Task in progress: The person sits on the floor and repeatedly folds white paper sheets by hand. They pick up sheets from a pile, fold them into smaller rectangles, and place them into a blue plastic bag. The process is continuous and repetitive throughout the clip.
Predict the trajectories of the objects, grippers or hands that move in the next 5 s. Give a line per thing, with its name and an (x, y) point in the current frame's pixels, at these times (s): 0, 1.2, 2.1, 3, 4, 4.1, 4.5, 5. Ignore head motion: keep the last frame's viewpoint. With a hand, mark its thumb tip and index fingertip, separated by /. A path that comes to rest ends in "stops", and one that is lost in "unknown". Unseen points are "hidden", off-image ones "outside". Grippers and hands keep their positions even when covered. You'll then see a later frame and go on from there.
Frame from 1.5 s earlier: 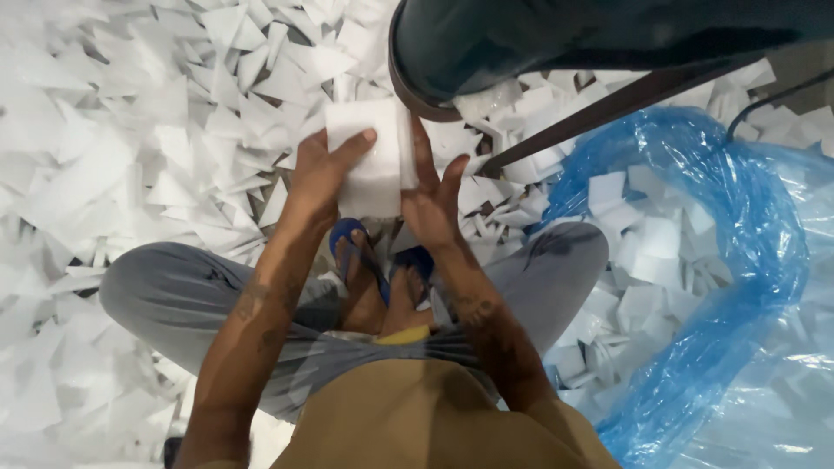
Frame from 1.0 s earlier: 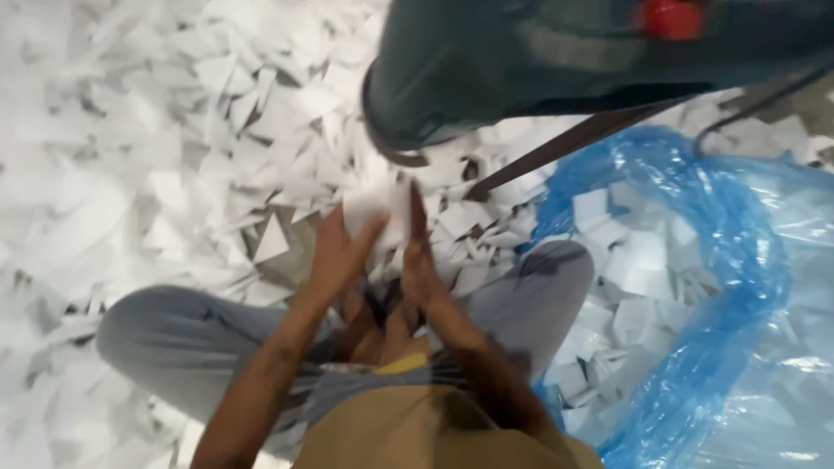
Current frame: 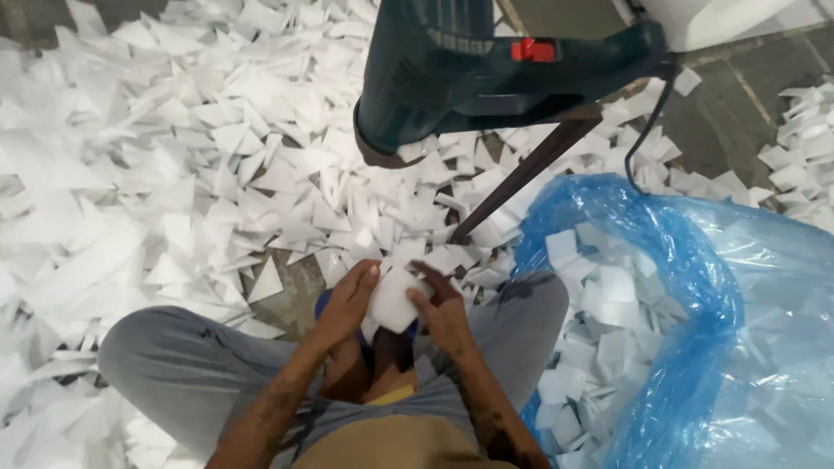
white foam sheet stack: (396, 297) (378, 220) (395, 294) hidden hidden hidden hidden hidden
white foam sheet stack: hidden hidden hidden hidden (589, 353) (589, 344) (464, 308) (419, 311)
left hand: (373, 270)/(382, 266) (316, 183)/(370, 173) (345, 259)/(386, 261) (390, 311)/(373, 300) (380, 260)/(370, 251) (381, 260)/(377, 253) (386, 275)/(404, 275) (360, 279)/(399, 271)
right hand: (407, 293)/(412, 264) (404, 235)/(382, 202) (407, 274)/(418, 242) (616, 311)/(618, 301) (596, 375)/(602, 355) (594, 354)/(600, 342) (473, 309)/(504, 272) (416, 317)/(452, 271)

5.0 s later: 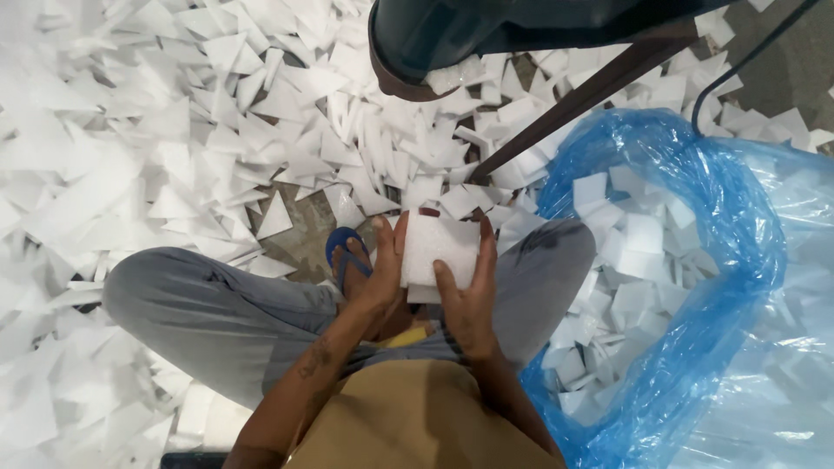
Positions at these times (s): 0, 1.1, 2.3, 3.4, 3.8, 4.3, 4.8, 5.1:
white foam sheet stack: (439, 255) (400, 159) (393, 239) (376, 162) (370, 112) (379, 224) (695, 266) hidden
left hand: (377, 220)/(417, 214) (341, 94)/(386, 79) (387, 227)/(393, 221) (377, 140)/(375, 141) (375, 94)/(368, 93) (378, 202)/(373, 206) (389, 222)/(388, 228) (396, 230)/(394, 235)
right hand: (439, 261)/(480, 214) (408, 155)/(439, 128) (425, 242)/(432, 201) (471, 168)/(404, 138) (412, 147)/(425, 106) (431, 219)/(414, 203) (660, 295)/(667, 272) (653, 276)/(677, 276)

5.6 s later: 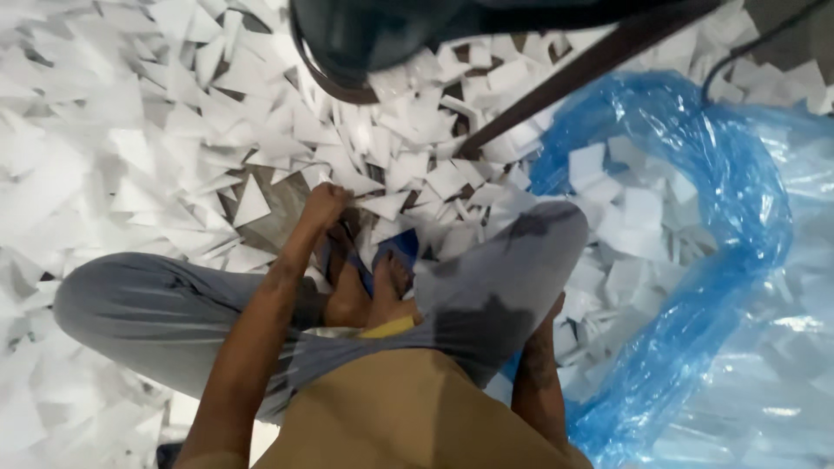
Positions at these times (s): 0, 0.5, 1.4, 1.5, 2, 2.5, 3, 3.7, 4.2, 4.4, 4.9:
white foam sheet stack: hidden (589, 354) (421, 243) (414, 246) (413, 260) (384, 230) (360, 148) (383, 218) (373, 255) (361, 257) (358, 260)
left hand: (349, 192)/(342, 199) (336, 157)/(309, 134) (379, 196)/(398, 208) (377, 207)/(397, 208) (372, 219)/(396, 212) (313, 170)/(385, 167) (255, 50)/(354, 43) (325, 216)/(331, 170) (354, 258)/(359, 242) (351, 250)/(357, 236) (359, 245)/(358, 237)
right hand: (520, 261)/(531, 265) (595, 358)/(603, 343) (438, 259)/(453, 216) (426, 266)/(447, 219) (419, 276)/(450, 223) (393, 226)/(409, 179) (375, 125)/(377, 112) (403, 226)/(422, 172) (435, 246)/(448, 197) (400, 255)/(402, 205) (388, 264)/(394, 218)

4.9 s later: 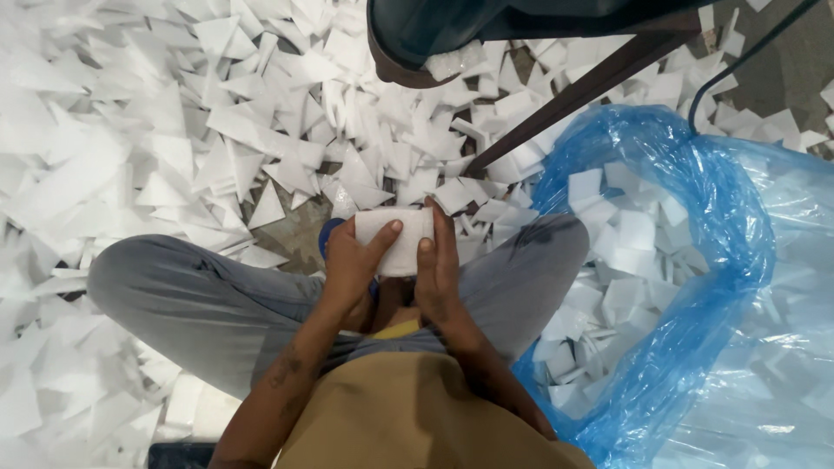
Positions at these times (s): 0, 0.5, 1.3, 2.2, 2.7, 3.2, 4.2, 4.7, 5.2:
white foam sheet stack: (395, 240) (388, 210) (366, 102) (540, 262) hidden hidden hidden hidden hidden
white foam sheet stack: hidden hidden hidden hidden hidden hidden (427, 241) (411, 251) (412, 245)
left hand: (396, 225)/(392, 222) (391, 188)/(387, 187) (372, 81)/(364, 82) (405, 228)/(395, 236) (387, 251)/(370, 244) (331, 192)/(296, 176) (412, 215)/(415, 212) (378, 212)/(394, 218) (373, 198)/(402, 205)
right hand: (427, 240)/(430, 203) (467, 202)/(411, 173) (406, 123)/(423, 83) (570, 286)/(570, 259) (563, 248)/(581, 231) (492, 209)/(512, 216) (453, 217)/(466, 204) (420, 253)/(446, 217) (423, 231)/(445, 201)

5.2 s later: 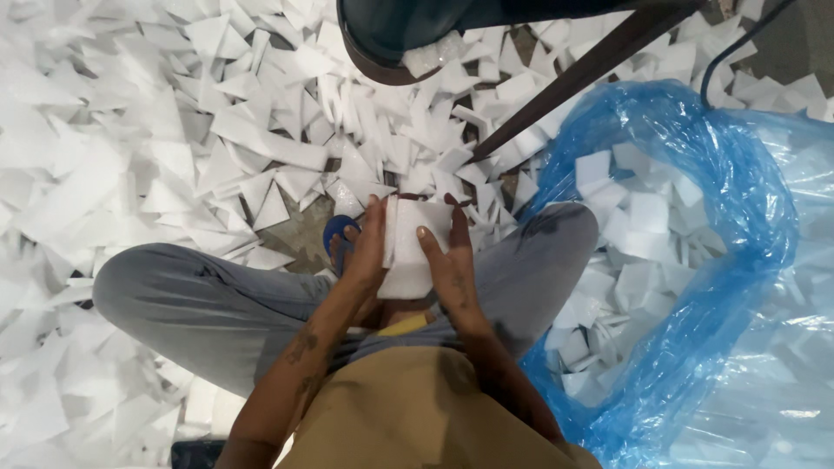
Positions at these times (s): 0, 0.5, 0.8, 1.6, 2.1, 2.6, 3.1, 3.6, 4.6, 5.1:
white foam sheet stack: (414, 245) (401, 171) (388, 143) (420, 181) (392, 240) (380, 231) (378, 212) (347, 103) (522, 237) hidden
left hand: (372, 200)/(404, 204) (331, 110)/(405, 108) (310, 44)/(393, 41) (355, 206)/(356, 182) (379, 235)/(379, 218) (376, 223)/(373, 208) (375, 200)/(372, 195) (345, 82)/(339, 79) (374, 211)/(375, 219) (404, 252)/(392, 252)
right hand: (423, 231)/(446, 198) (412, 149)/(414, 129) (419, 126)/(404, 110) (461, 206)/(452, 190) (432, 236)/(436, 193) (406, 245)/(416, 198) (436, 211)/(406, 179) (421, 110)/(392, 81) (556, 245)/(560, 236) (514, 228)/(510, 204)

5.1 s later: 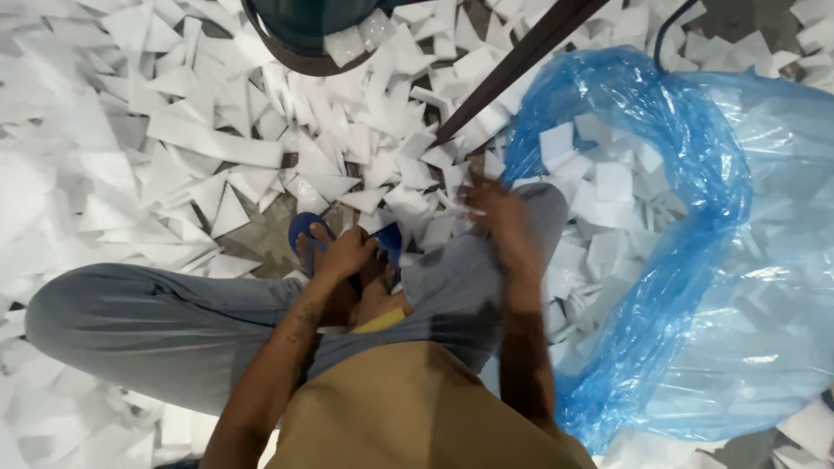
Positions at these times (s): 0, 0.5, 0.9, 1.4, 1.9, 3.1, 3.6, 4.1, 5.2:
white foam sheet stack: hidden hidden hidden hidden hidden (336, 223) (315, 225) (337, 224) (301, 198)
left hand: (374, 240)/(362, 240) (363, 234)/(353, 225) (354, 227)/(350, 191) (325, 208)/(304, 201) (318, 213)/(304, 206) (332, 216)/(337, 207) (316, 223)/(318, 212) (332, 214)/(338, 208) (293, 201)/(286, 190)
right hand: (479, 207)/(474, 183) (401, 190)/(408, 163) (378, 207)/(384, 191) (340, 235)/(350, 203) (342, 226)/(342, 224) (364, 234)/(365, 185) (359, 234)/(361, 193) (375, 229)/(372, 196) (348, 232)/(357, 173)

